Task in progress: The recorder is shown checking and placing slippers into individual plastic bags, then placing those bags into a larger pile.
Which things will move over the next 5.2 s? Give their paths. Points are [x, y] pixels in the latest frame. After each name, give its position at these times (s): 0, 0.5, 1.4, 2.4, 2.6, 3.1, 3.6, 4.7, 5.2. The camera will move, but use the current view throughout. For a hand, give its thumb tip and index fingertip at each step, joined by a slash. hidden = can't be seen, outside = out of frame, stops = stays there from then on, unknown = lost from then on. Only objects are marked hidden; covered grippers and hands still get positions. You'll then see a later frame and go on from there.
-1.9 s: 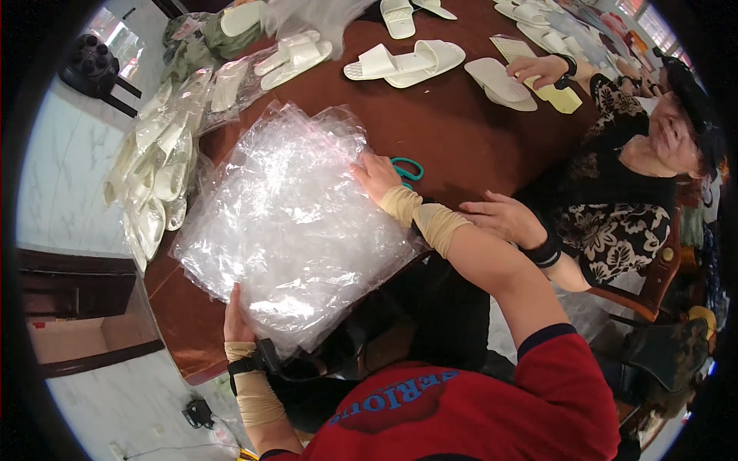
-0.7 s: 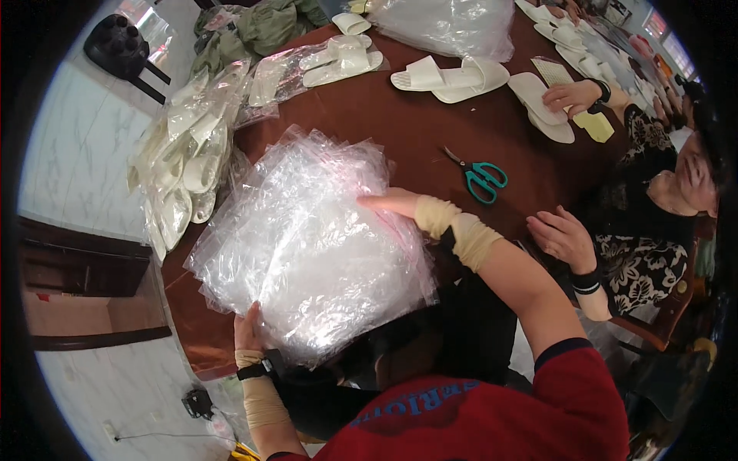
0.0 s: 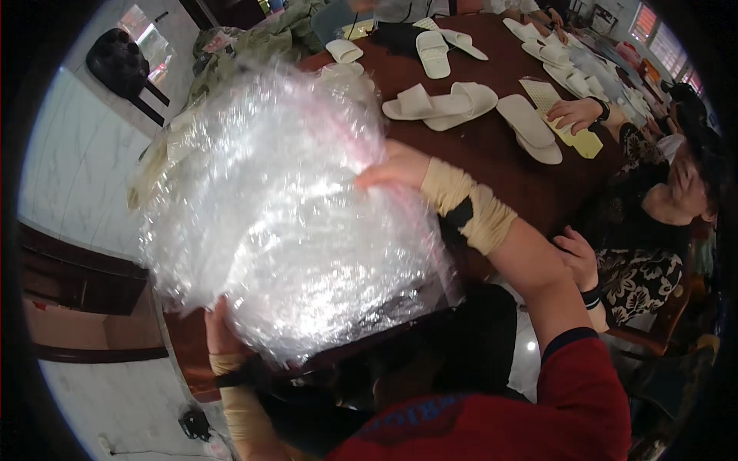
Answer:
stack of clear plastic bags: [294, 213] [366, 30] [430, 52] [626, 96] stops
white slipper: hidden hidden hidden [289, 202] [298, 205] [298, 205] [367, 190] [358, 340] [355, 340]
white slipper: hidden hidden hidden [274, 164] [299, 161] [299, 161] [369, 155] [337, 303] [333, 305]
clear plastic bag: hidden hidden hidden [287, 187] [304, 187] [304, 187] [373, 174] [361, 298] [355, 307]
bagged pair of white slippers, soles showing: hidden hidden [173, 208] [212, 291] [225, 289] [266, 311] [236, 318] [209, 322] [209, 322]
bagged white slippers: hidden hidden hidden [300, 257] [284, 265] stops
left hand: [225, 297]/[233, 285] [218, 186]/[227, 177] [174, 216]/[159, 193] [293, 264]/[283, 231] [269, 281]/[226, 258] [301, 321]/[279, 300] [300, 326]/[291, 303] [302, 325]/[286, 309] [293, 328]/[278, 313]
right hand: [360, 184]/[346, 158] [445, 25]/[439, 20] [506, 55]/[508, 60] [442, 163]/[430, 155] [444, 230]/[427, 215] [383, 301]/[372, 282] [392, 213]/[390, 207] [415, 233]/[419, 226] [412, 247]/[406, 244]

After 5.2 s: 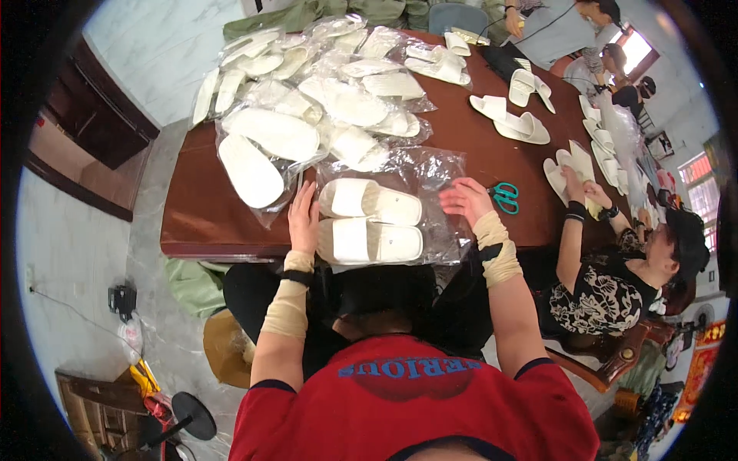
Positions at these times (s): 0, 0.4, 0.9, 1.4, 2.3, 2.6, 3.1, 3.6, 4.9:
teal-handled scissors: [503, 197] [503, 197] [503, 197] [503, 197] [503, 197] [503, 197] [498, 193] [511, 201] [475, 213]
white slipper: [370, 242] [376, 245] [386, 234] [406, 228] [424, 224] [425, 221] [433, 220] [433, 220] [422, 225]
white slipper: [370, 202] [373, 205] [375, 194] [389, 192] [409, 186] stops
left hand: [323, 205]/[318, 185] [325, 214]/[321, 196] [332, 208]/[329, 189] [331, 210]/[325, 189] [334, 206]/[328, 185] [321, 208]/[314, 189] [385, 235]/[390, 222] [370, 218]/[368, 216] [178, 309]/[180, 306]
right hand: [457, 187]/[452, 185] [428, 230]/[422, 229] [422, 211]/[426, 200] [437, 205]/[437, 189] [455, 196]/[454, 184] [461, 186]/[462, 174] [505, 201]/[504, 185] [502, 200]/[511, 189] [457, 193]/[458, 184]

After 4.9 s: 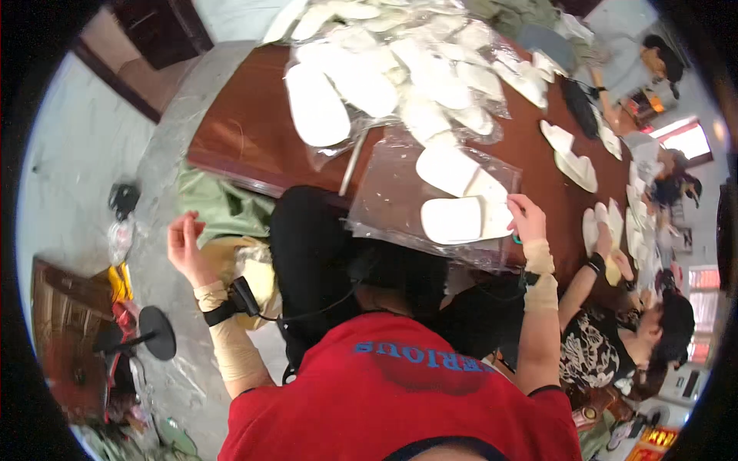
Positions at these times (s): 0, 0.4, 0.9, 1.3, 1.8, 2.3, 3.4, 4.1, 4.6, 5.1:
white slipper: [465, 220] [469, 218] [518, 218] [477, 183] [559, 161] [593, 178] stops
white slipper: [459, 175] [459, 175] [459, 175] [460, 170] [566, 187] [603, 203] stops
clear plastic bag: [429, 202] [429, 202] [429, 202] [443, 205] [451, 200] [448, 213] stops
white slipper: hidden hidden hidden hidden [491, 80] [488, 80] [468, 178] [451, 204] [459, 201] [458, 198]
white slipper: hidden hidden hidden hidden [479, 54] [473, 53] [470, 129] [459, 157] [471, 156] [462, 156]
clear plastic bag: hidden hidden hidden hidden [488, 71] [481, 69] [495, 168] [465, 190] stops
left hand: [190, 218]/[193, 215] [213, 256]/[201, 255] [418, 183]/[423, 161] [423, 177]/[429, 154] [427, 179]/[425, 154] [427, 181]/[425, 156] [425, 182]/[425, 155] [419, 181]/[416, 153] stops
right hand: [511, 205]/[514, 197] [478, 210]/[482, 200] [513, 237]/[513, 226] [493, 216]/[487, 209] [563, 182]/[565, 173] [480, 103]/[477, 92] [558, 218]/[551, 211] [506, 204]/[503, 200] [514, 204]/[504, 183] [497, 191]/[498, 184]

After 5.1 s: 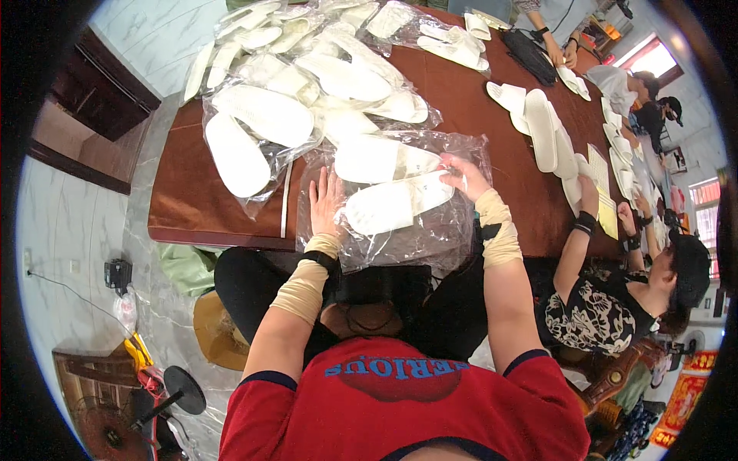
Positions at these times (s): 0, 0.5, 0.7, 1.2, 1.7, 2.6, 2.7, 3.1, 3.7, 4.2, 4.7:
white slipper: [398, 203] [395, 210] [404, 207] [395, 215] [360, 221] [375, 212] [386, 215] [524, 184] [391, 207] stops
white slipper: [386, 159] [371, 159] [381, 152] [371, 164] [355, 168] [360, 164] [363, 169] [539, 141] [377, 152] stops
clear plastic bag: [406, 194] [401, 190] [401, 194] [387, 197] [378, 207] [385, 191] [383, 194] [385, 194] [376, 193] [372, 199] [372, 199]
left hand: [352, 199]/[339, 171] [350, 193]/[336, 166] [326, 184]/[328, 164] [309, 166]/[310, 148] [293, 152]/[301, 146] [326, 179]/[320, 154] [325, 186]/[320, 163] [330, 186]/[322, 161] [322, 185]/[320, 162] [348, 182]/[346, 167] [346, 159]/[345, 158]
right hand: [440, 180]/[440, 171] [429, 195]/[428, 183] [434, 193]/[434, 181] [426, 196]/[427, 183] [396, 214]/[401, 204] [409, 202]/[413, 189] [423, 201]/[426, 188] [549, 192]/[557, 183] [426, 192]/[431, 183] [488, 192]/[494, 182] [484, 195]/[494, 187]

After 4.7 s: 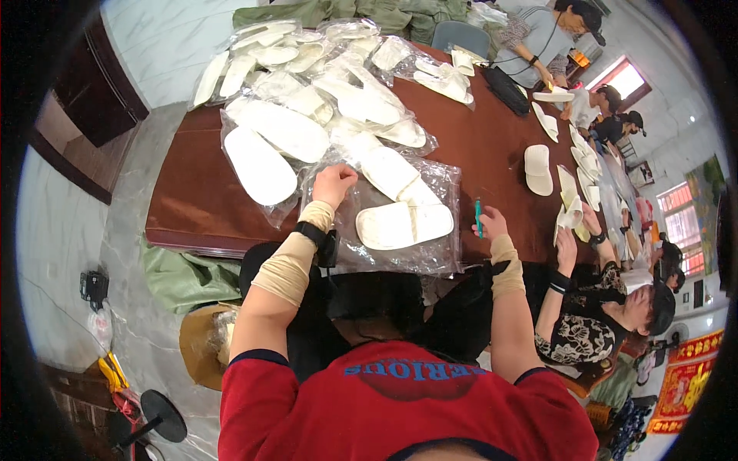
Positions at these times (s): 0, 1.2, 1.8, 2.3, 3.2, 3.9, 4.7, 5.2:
teal-handled scissors: [479, 219] [444, 205] [483, 217] stops
white slipper: [404, 225] [404, 225] [396, 225] [425, 246] [520, 176] stops
bagged pair of white slippers: [363, 95] [363, 95] [363, 95] [363, 95] [367, 94] [430, 82] [426, 212] [425, 209]
left hand: [356, 178]/[355, 177] [326, 156]/[330, 154] [184, 312]/[173, 310] [359, 204]/[360, 175] [366, 205]/[360, 179] [369, 203]/[364, 179] [359, 206]/[359, 186] [356, 207]/[356, 188]
right hand: [474, 214]/[481, 207] [443, 208]/[449, 194] [396, 225]/[399, 217] [432, 242]/[421, 232] [427, 145]/[414, 127] [480, 103]/[476, 103] [483, 197]/[484, 196] [494, 197]/[486, 196]

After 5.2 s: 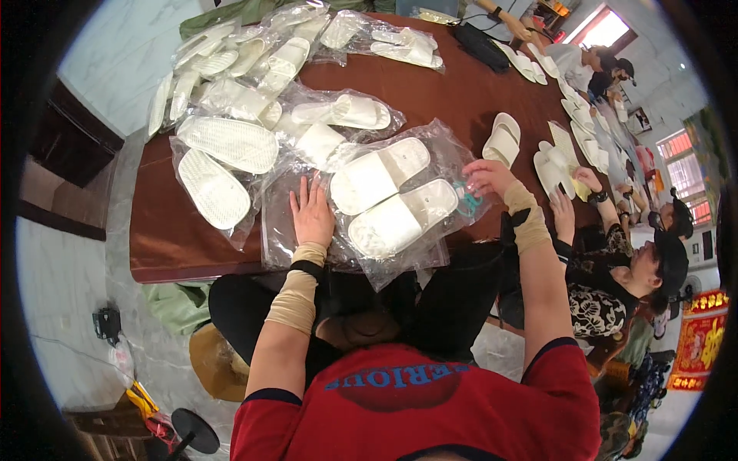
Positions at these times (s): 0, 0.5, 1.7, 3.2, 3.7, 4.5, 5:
teal-handled scissors: [467, 198] [467, 198] [467, 198] [467, 198] [443, 181] [424, 210] [399, 203]
bagged pair of white slippers: [394, 197] [393, 198] [345, 207] [354, 204] [360, 208] stops
left hand: [324, 205]/[321, 185] [323, 205]/[321, 187] [280, 201]/[279, 182] [282, 204]/[282, 189] [361, 229]/[353, 224] [354, 206]/[353, 207] [359, 208]/[357, 210]
right hand: [474, 170]/[466, 170] [440, 177]/[426, 168] [346, 203]/[344, 197] [422, 187]/[416, 171] [446, 186]/[445, 180] [421, 218]/[430, 188] [399, 208]/[400, 182]

